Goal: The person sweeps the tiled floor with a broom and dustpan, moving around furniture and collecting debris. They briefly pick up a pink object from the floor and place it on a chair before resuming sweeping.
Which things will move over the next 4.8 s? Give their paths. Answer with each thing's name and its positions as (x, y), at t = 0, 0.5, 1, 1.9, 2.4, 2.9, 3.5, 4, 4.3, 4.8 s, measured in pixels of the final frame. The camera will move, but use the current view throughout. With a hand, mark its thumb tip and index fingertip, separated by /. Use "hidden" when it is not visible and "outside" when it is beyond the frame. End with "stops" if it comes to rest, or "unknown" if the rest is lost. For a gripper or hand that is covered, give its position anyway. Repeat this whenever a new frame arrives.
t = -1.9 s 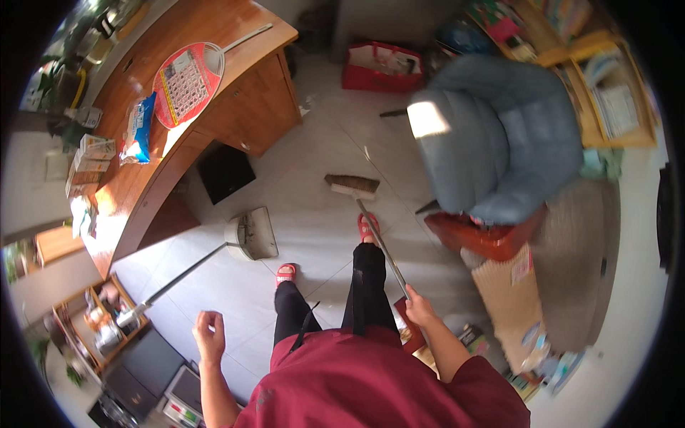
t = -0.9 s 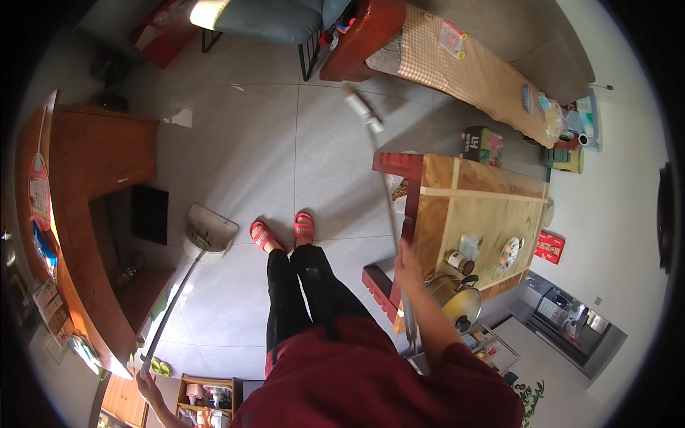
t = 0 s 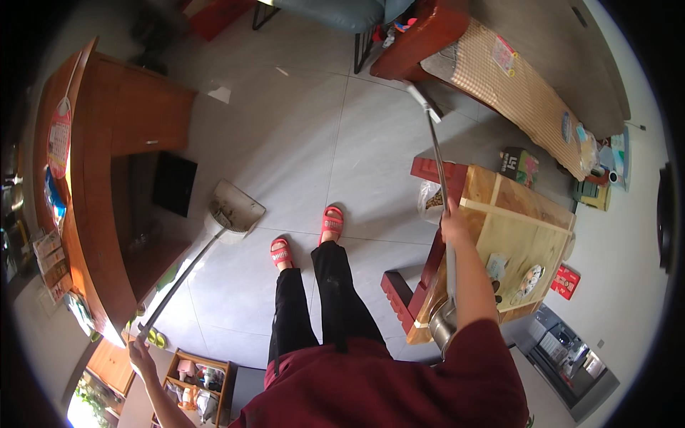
long-handled broom: (439, 160) (432, 154) (353, 233) (278, 164) (275, 231) (309, 225) (327, 270) (259, 326) (263, 306) (263, 299)
white long-handled dustpan: (232, 212) (234, 211) (228, 216) (220, 255) (223, 254) (227, 251) (226, 254) (225, 257) (226, 253) (224, 264)
left hand: (137, 338)/(141, 342) (138, 337)/(142, 343) (138, 326)/(138, 332) (169, 382)/(169, 386) (175, 382)/(174, 385) (167, 371)/(167, 378) (163, 367)/(161, 374) (171, 367)/(168, 371) (170, 367)/(167, 370) (178, 389)/(176, 394)
right hand: (445, 212)/(448, 196) (440, 221)/(445, 205) (391, 313)/(391, 292) (318, 216)/(318, 198) (340, 284)/(329, 263) (337, 281)/(337, 264) (351, 325)/(351, 308) (299, 367)/(297, 352) (301, 353)/(299, 339) (312, 342)/(309, 327)

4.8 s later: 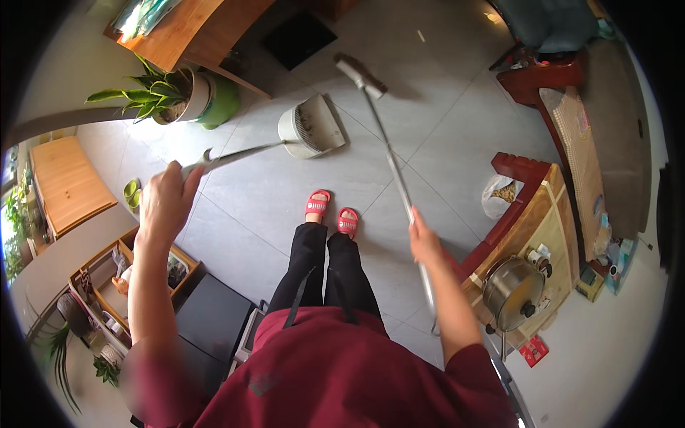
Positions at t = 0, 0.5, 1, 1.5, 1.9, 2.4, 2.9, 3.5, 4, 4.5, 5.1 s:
long-handled broom: (390, 150) (350, 200) (323, 87) (366, 161) (357, 177) (319, 221) (246, 162) (266, 156) (302, 207) (325, 276) (362, 305)
white long-handled dustpan: (310, 127) (299, 158) (304, 159) (275, 178) (245, 216) (205, 257) (204, 256) (207, 262) (220, 276) (235, 306) (275, 302)
left hand: (200, 169)/(180, 185) (202, 222)/(187, 239) (207, 262)/(196, 277) (212, 251)/(199, 268) (220, 242)/(209, 256) (200, 300)/(192, 306) (193, 359)/(192, 365) (190, 355)/(187, 364) (204, 346)/(198, 356) (203, 355)/(197, 362) (209, 352)/(200, 359)
right hand: (411, 227)/(415, 208) (388, 276)/(389, 256) (354, 111)/(361, 119) (428, 211)/(416, 193) (387, 243)/(389, 225) (380, 292)/(376, 273) (304, 168)/(290, 159) (323, 170)/(312, 155) (352, 251)/(346, 232) (370, 331)/(368, 313) (382, 359)/(384, 346)

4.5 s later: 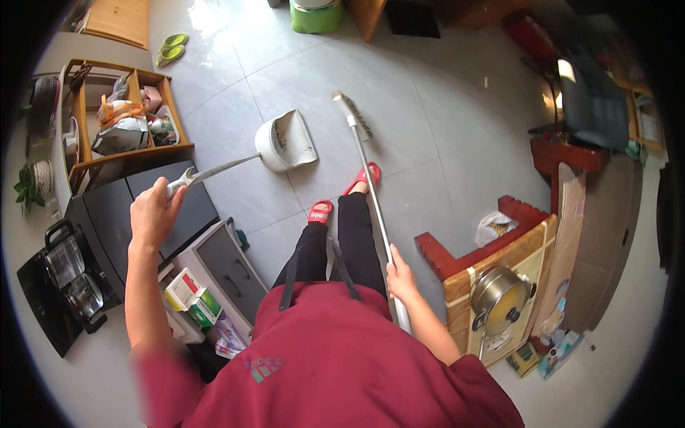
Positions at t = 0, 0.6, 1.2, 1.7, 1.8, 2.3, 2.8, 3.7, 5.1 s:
long-handled broom: (370, 184) (382, 240) (389, 264) (359, 282) (346, 258) (302, 238) (262, 198) (200, 143) (313, 267)
white long-handled dustpan: (285, 141) (330, 166) (426, 213) (447, 231) (442, 233) (410, 234) (407, 229) (372, 223) (374, 290)
left hand: (182, 188)/(164, 197) (203, 180)/(181, 183) (364, 145)/(350, 134) (460, 149)/(466, 133) (464, 161)/(473, 145) (476, 172)/(486, 154) (470, 181)/(488, 168) (493, 206)/(505, 199) (476, 270)/(491, 258)
right hand: (390, 265)/(393, 245) (375, 314)/(381, 299) (358, 313)/(368, 304) (310, 290)/(319, 292) (294, 263)/(305, 266) (227, 229)/(239, 235) (238, 160)/(236, 172) (207, 126)/(207, 124) (254, 245)/(263, 247)

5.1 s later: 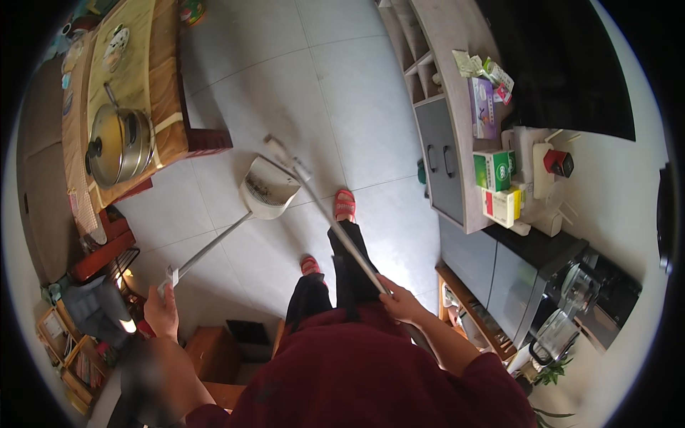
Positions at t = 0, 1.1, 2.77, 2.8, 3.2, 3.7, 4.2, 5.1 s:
long-handled broom: (336, 226) (373, 157) outside outside (278, 8) (242, 8) (239, 17) (210, 38)
white long-handled dustpan: (268, 188) (276, 113) (234, 56) (234, 57) (236, 64) (250, 86) (254, 99) (250, 97)
left hand: (169, 284)/(162, 292) (144, 171)/(135, 179) (146, 151)/(144, 162) (145, 151)/(143, 162) (142, 156)/(139, 164) (131, 179)/(126, 191) (118, 170)/(115, 186) (121, 189)/(115, 205)
right hand: (381, 295)/(378, 274) (386, 247)/(392, 229) outside outside (329, 20)/(321, 10) (284, 13)/(274, 9) (277, 18)/(261, 14) (242, 24)/(225, 32)

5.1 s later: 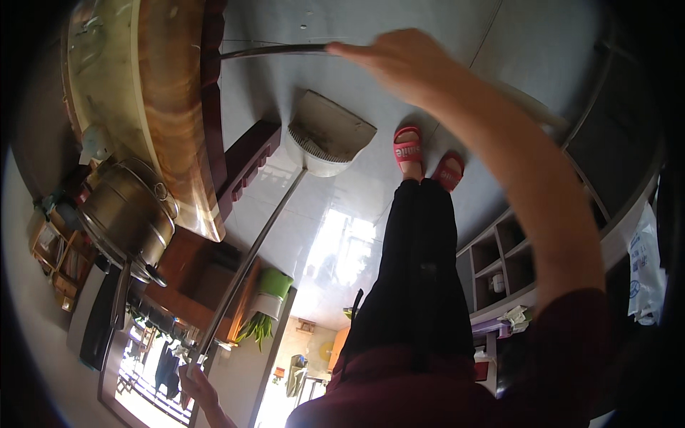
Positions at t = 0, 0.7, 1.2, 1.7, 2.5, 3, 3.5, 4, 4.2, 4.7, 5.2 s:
long-handled broom: (294, 49) (460, 49) (485, 81) (463, 95) (388, 239) (379, 220) (410, 256) (372, 275) (383, 228) (368, 284) (338, 258)
white long-handled dustpan: (327, 134) (316, 149) (320, 164) (316, 197) (265, 327) (253, 351) (250, 363) (251, 354) (251, 353) (249, 349) (250, 334)
left hand: (195, 368)/(194, 373) (205, 362)/(202, 361) (202, 354)/(200, 356) (200, 348)/(195, 350) (204, 347)/(201, 350) (211, 352)/(206, 349) (226, 368)/(222, 365) (235, 363)/(231, 363) (239, 368)/(236, 368) (249, 367)/(247, 370) (246, 362)/(245, 367)
right hand: (385, 65)/(338, 49) (621, 157)/(602, 107) (602, 200)/(592, 157) (533, 216)/(532, 173) (428, 306)/(432, 286) (423, 295)/(429, 271) (455, 329)/(461, 311) (432, 339)/(430, 321) (445, 302)/(451, 279) (438, 352)/(438, 331) (402, 307)/(397, 286)

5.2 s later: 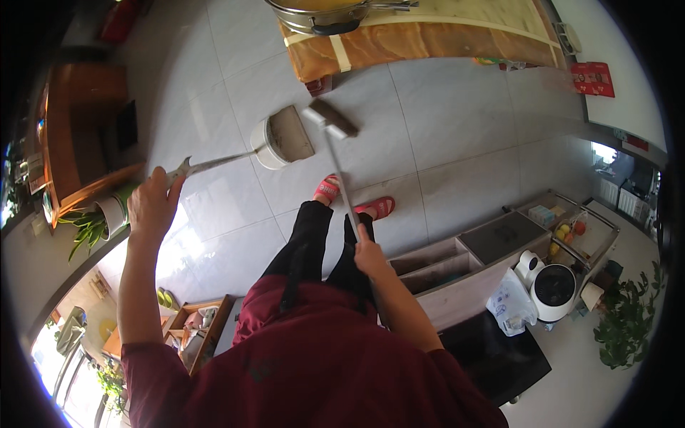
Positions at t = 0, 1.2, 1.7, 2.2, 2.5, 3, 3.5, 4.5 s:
long-handled broom: (339, 178) (319, 204) (340, 196) (369, 209) (452, 210) (508, 218) (535, 193) (559, 158)
white long-handled dustpan: (280, 139) (268, 148) (256, 156) (313, 150) (421, 146) (522, 137) (547, 105) (523, 100)
left hand: (180, 178)/(162, 187) (166, 212)/(151, 217) (158, 230)/(145, 236) (169, 204)/(155, 209) (278, 130)/(252, 129) (509, 60)/(496, 45) (540, 50)/(532, 41) (532, 44)/(522, 33)
right hand: (358, 246)/(364, 227) (350, 264)/(348, 249) (368, 264)/(370, 246) (396, 288)/(396, 270) (438, 289)/(442, 273) (494, 267)/(498, 259) (527, 208)/(526, 208) (564, 189)/(564, 184)

